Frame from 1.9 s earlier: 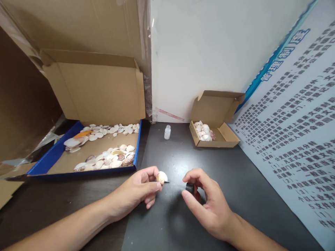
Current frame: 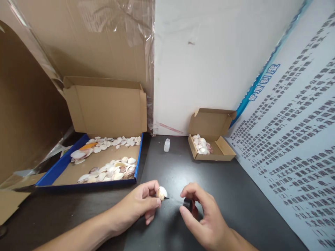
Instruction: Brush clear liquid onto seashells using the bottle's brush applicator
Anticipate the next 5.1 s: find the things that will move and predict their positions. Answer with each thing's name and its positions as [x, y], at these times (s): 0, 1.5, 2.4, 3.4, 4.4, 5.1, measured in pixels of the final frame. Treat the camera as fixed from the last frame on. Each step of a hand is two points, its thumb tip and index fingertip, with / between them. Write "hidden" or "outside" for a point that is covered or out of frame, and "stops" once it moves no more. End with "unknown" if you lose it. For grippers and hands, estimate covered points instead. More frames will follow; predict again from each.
right hand: [182, 207]/[181, 200] [183, 206]/[183, 206] [183, 203]/[183, 201] [183, 203]/[182, 201] [184, 203]/[183, 200] [183, 200]/[181, 199]

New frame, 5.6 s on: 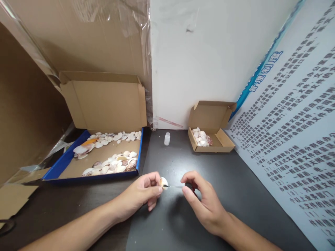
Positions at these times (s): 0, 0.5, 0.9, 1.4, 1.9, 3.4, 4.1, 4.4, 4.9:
black cap with brush applicator: [186, 187] [187, 187] [185, 186] [188, 185] [187, 185] [184, 182] stops
right hand: [183, 189]/[181, 187] [183, 189]/[181, 187] [182, 189]/[182, 186] [182, 188]/[184, 184] [184, 187]/[185, 187] [181, 184]/[185, 183] [181, 175]/[185, 179] [179, 181]/[184, 182] [184, 179]/[185, 183]

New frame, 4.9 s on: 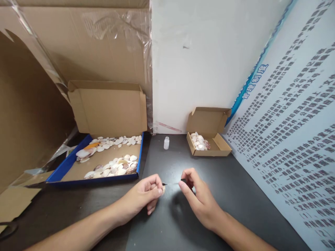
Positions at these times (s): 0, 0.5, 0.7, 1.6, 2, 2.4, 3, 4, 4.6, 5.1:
small white seashell: [163, 190] [163, 188] [163, 188] [164, 188] [162, 187] [160, 185] [160, 183] [160, 182] stops
black cap with brush applicator: [183, 181] [184, 182] [184, 180] [184, 185] [181, 187] [180, 193] stops
left hand: [166, 189]/[159, 192] [165, 188]/[159, 191] [165, 188]/[159, 190] [166, 191]/[158, 192] [164, 191]/[157, 191] [163, 185]/[154, 187] [162, 184]/[154, 188] [162, 183]/[154, 187] stops
right hand: [182, 181]/[183, 185] [183, 180]/[186, 183] [181, 181]/[186, 183] [181, 181]/[185, 184] [178, 186]/[185, 187] [175, 192]/[188, 195] [177, 189]/[181, 193] [176, 193]/[182, 193] [174, 195]/[178, 194] [175, 193]/[179, 194]

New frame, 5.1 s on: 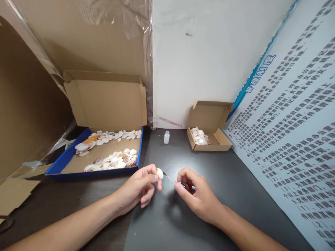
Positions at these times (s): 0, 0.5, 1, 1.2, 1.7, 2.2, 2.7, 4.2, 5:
black cap with brush applicator: [181, 185] [182, 181] [179, 185] [181, 183] [178, 180] [180, 181] [181, 181] [183, 177] [180, 185]
right hand: [175, 186]/[179, 187] [177, 183]/[179, 182] [175, 187]/[177, 186] [176, 187]/[179, 185] [177, 182]/[179, 186] [177, 184]/[180, 180] [176, 184]/[177, 180] [178, 179]/[178, 181] [174, 188]/[173, 184]

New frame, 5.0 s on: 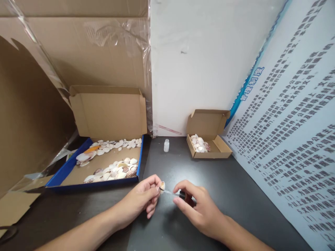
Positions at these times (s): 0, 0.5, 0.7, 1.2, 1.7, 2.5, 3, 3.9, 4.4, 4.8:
black cap with brush applicator: [180, 196] [181, 189] [180, 194] [181, 192] [182, 190] [180, 193] [179, 196] [177, 199] [180, 191] [178, 196]
right hand: [174, 199]/[173, 195] [176, 193]/[176, 196] [178, 198]/[174, 197] [180, 194]/[176, 195] [179, 195]/[177, 195] [178, 198]/[175, 199] [178, 199]/[173, 197] [175, 205]/[172, 201] [177, 199]/[173, 195] [174, 203]/[171, 201]

